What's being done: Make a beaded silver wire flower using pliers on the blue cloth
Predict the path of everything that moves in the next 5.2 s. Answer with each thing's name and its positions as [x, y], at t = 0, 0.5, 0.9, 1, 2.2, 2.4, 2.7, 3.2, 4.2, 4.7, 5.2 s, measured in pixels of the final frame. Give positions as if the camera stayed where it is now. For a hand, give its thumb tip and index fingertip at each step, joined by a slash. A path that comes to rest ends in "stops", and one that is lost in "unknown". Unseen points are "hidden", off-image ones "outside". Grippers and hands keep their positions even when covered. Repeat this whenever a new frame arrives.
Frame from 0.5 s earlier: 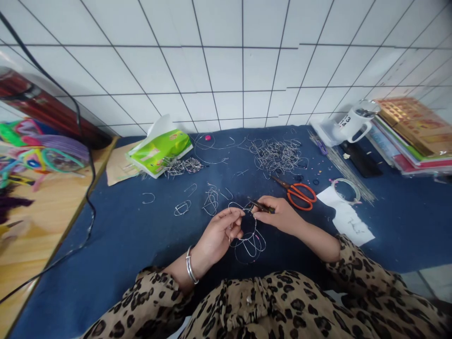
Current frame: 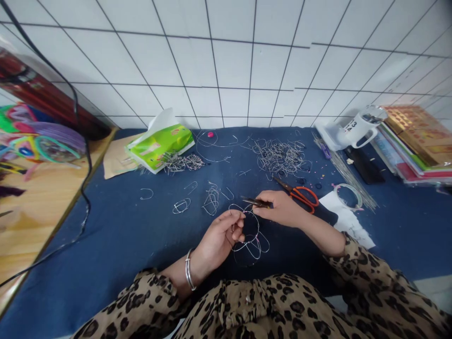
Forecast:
yellow-handled pliers: [262, 203] [261, 196] [255, 200] [252, 201] [264, 207] [264, 209] [259, 213] [258, 214] [258, 216] stops
left hand: [239, 214]/[243, 216] [241, 215]/[241, 207] [240, 218]/[241, 206] [241, 221]/[243, 213] [239, 212]/[243, 212] [238, 212]/[242, 212] [239, 215]/[243, 213] [240, 217]/[241, 212] [239, 220]/[243, 213] stops
right hand: [256, 210]/[256, 210] [256, 208]/[256, 208] [252, 212]/[252, 212] [248, 212]/[248, 212] [261, 213]/[258, 205] [265, 214]/[262, 203] [263, 218]/[262, 205] [263, 219]/[263, 208] [265, 220]/[264, 210] [262, 223]/[264, 215] [263, 223]/[265, 215]

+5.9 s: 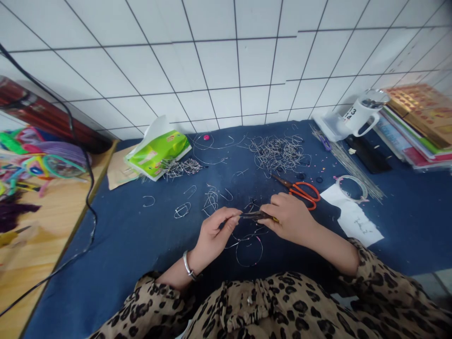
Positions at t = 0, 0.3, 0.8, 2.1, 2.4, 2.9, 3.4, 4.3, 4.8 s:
silver wire flower: [245, 228] [246, 227] [246, 228] [246, 231] [245, 233] [243, 233] [244, 231] [243, 234] [243, 241]
left hand: [236, 220]/[241, 215] [236, 220]/[240, 213] [236, 221]/[243, 215] [239, 222]/[243, 216] [240, 219]/[245, 216] [242, 218]/[243, 220] [239, 220]/[241, 218] [237, 223]/[240, 224] [240, 223]/[242, 226]
right hand: [261, 221]/[264, 213] [262, 220]/[264, 213] [261, 221]/[265, 214] [260, 223]/[264, 217] [258, 222]/[262, 218] [256, 223]/[258, 218] [259, 222]/[262, 215] [259, 225]/[264, 220] [260, 227]/[267, 223]

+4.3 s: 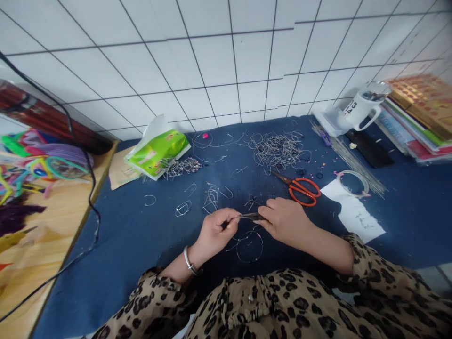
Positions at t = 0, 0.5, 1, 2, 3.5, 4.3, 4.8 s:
silver wire flower: [243, 231] [242, 237] [246, 240] [245, 237] [244, 239] [242, 242] [238, 249]
yellow-handled pliers: [255, 217] [257, 218] [260, 217] [258, 215] [259, 216] [259, 220] [256, 227]
left hand: [236, 220]/[240, 221] [240, 220]/[242, 223] [244, 224]/[244, 228] [241, 217]/[244, 215] [242, 220]/[242, 218] [241, 224]/[242, 223] [241, 233]/[241, 234]
right hand: [258, 221]/[264, 216] [259, 224]/[267, 219] [260, 223]/[266, 220] [258, 221]/[265, 219] [259, 220]/[264, 219] [262, 223]/[265, 221] [261, 228]/[264, 226]

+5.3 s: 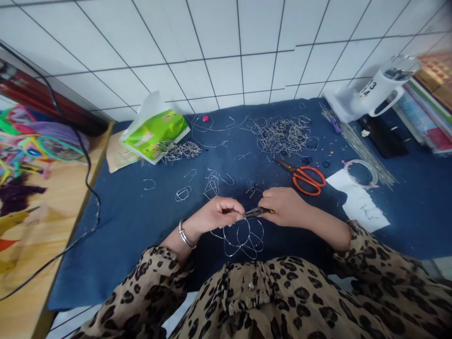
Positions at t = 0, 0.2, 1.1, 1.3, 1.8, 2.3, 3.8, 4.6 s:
silver wire flower: [239, 234] [240, 235] [243, 219] [245, 217] [243, 224] [233, 207] [242, 202] [236, 213]
yellow-handled pliers: [258, 211] [259, 211] [265, 191] [271, 195] [277, 194] [284, 192] stops
left hand: [242, 217]/[243, 217] [242, 216]/[243, 217] [241, 204]/[242, 202] [239, 203]/[242, 200] [237, 209]/[243, 211] [217, 191]/[223, 192] [230, 194]/[233, 198] [224, 191]/[229, 198]
right hand: [262, 214]/[266, 212] [262, 214]/[267, 211] [262, 197]/[268, 191] [267, 189]/[271, 185] [255, 203]/[253, 199] [237, 189]/[238, 188] [244, 185]/[243, 187] [234, 200]/[233, 196]

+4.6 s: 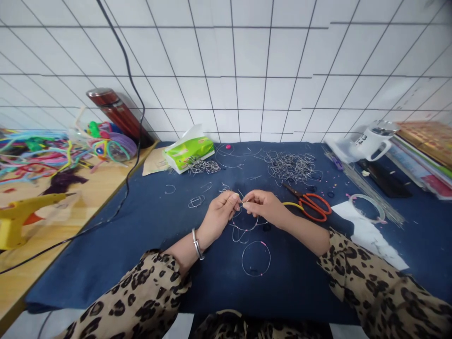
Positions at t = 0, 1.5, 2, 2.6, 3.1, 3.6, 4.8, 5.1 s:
silver wire flower: [245, 218] [238, 205] [248, 185] [248, 184] [244, 199] [247, 205] [241, 215] [242, 212]
left hand: [238, 194]/[240, 204] [229, 191]/[232, 192] [230, 191]/[232, 187] [237, 198]/[238, 195] [229, 188]/[234, 199] stops
right hand: [245, 204]/[244, 203] [251, 198]/[247, 204] [259, 189]/[258, 193] [260, 192]/[257, 194] [259, 192]/[255, 187] [262, 189]/[257, 194] [252, 196]/[249, 201] [251, 198]/[249, 203]

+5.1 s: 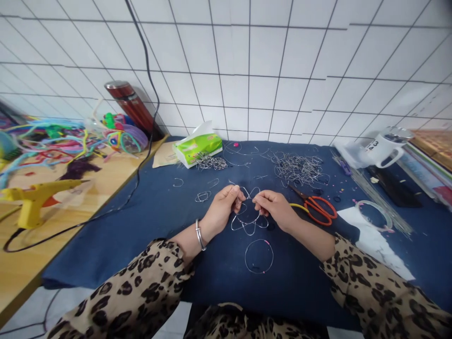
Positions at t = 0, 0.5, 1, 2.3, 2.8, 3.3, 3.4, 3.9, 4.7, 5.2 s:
silver wire flower: [249, 210] [254, 205] [263, 196] [259, 212] [250, 217] [247, 216] [247, 216] [249, 216] [250, 217] [247, 220]
left hand: [239, 188]/[244, 197] [245, 192]/[248, 198] [256, 214]/[257, 203] [251, 211]/[249, 212] [236, 209]/[234, 200] [236, 210]/[241, 214] [234, 207]/[238, 211] [226, 198]/[230, 200] [240, 221]/[245, 209] [236, 221]/[237, 214]
right hand: [258, 198]/[256, 203] [265, 191]/[263, 195] [274, 185]/[269, 188] [263, 199]/[261, 202] [264, 209]/[260, 195] [258, 225]/[255, 209] [258, 224]/[254, 208] [261, 223]/[256, 207] stops

